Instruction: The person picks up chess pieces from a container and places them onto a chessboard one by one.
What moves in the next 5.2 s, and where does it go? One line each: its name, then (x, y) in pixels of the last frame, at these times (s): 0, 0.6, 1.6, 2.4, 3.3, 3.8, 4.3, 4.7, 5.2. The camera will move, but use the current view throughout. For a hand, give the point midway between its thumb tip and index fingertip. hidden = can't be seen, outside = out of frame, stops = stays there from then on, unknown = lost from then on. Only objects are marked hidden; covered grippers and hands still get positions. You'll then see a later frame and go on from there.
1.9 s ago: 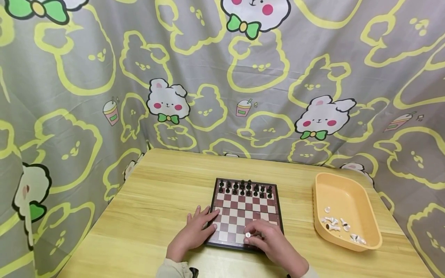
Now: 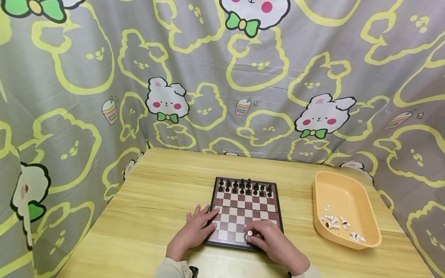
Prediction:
white chess pawn: hidden hidden hidden hidden (332, 220) (338, 211) (344, 200) (350, 201) (341, 199)
right hand: (245, 238) (266, 220) (332, 217) (332, 225) (335, 222) (343, 209) (348, 201) (354, 201) (343, 201)

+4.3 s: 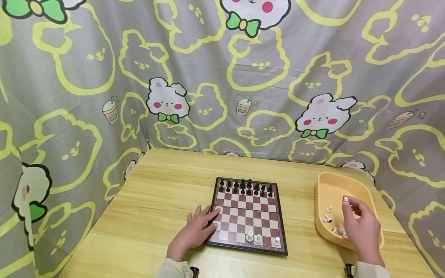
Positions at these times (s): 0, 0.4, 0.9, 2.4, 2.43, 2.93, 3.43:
white chess pawn: (346, 200) (351, 201) (342, 200) (276, 230) stops
right hand: (349, 201) (355, 202) (344, 201) (276, 233) stops

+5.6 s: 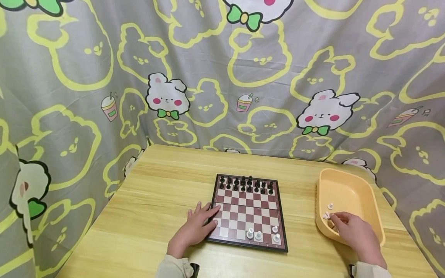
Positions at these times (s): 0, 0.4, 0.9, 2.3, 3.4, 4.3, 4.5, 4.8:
white chess king: hidden hidden hidden hidden (340, 226) (345, 217) (348, 213) (354, 216)
right hand: (334, 214) (331, 221) (331, 226) (334, 230) (340, 232) (346, 210) (356, 206) (367, 207)

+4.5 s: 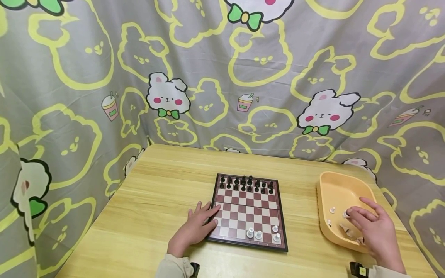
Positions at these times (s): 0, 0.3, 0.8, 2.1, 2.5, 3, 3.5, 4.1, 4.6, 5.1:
white chess king: (348, 213) (354, 216) (355, 214) (334, 194) (340, 194) (361, 196) (320, 194) (275, 197) (252, 208) (242, 230)
right hand: (356, 206) (367, 206) (362, 207) (338, 197) (345, 196) (364, 196) (321, 195) (275, 198) (249, 209) (239, 232)

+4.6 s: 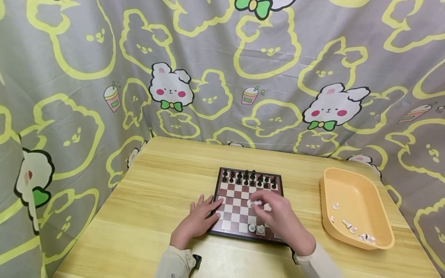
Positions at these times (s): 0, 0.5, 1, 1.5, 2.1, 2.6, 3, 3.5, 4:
white chess king: (254, 203) (244, 224) stops
white chess pawn: (332, 219) (332, 219) (332, 219) (332, 219) (332, 219) (332, 219) (334, 219) (337, 219) (350, 200)
right hand: (253, 205) (241, 227) (241, 228) (240, 228) (269, 206) (345, 204) (338, 215) (339, 219) (355, 202)

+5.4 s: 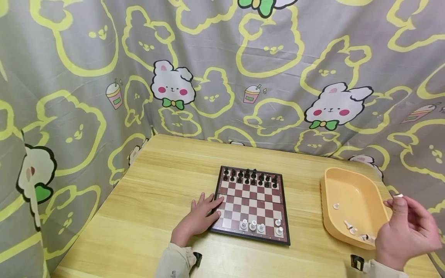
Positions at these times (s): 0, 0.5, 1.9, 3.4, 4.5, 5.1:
white chess pawn: (398, 196) (344, 169) (270, 216) (271, 229) stops
right hand: (406, 197) (349, 170) (270, 219) (269, 234) unknown

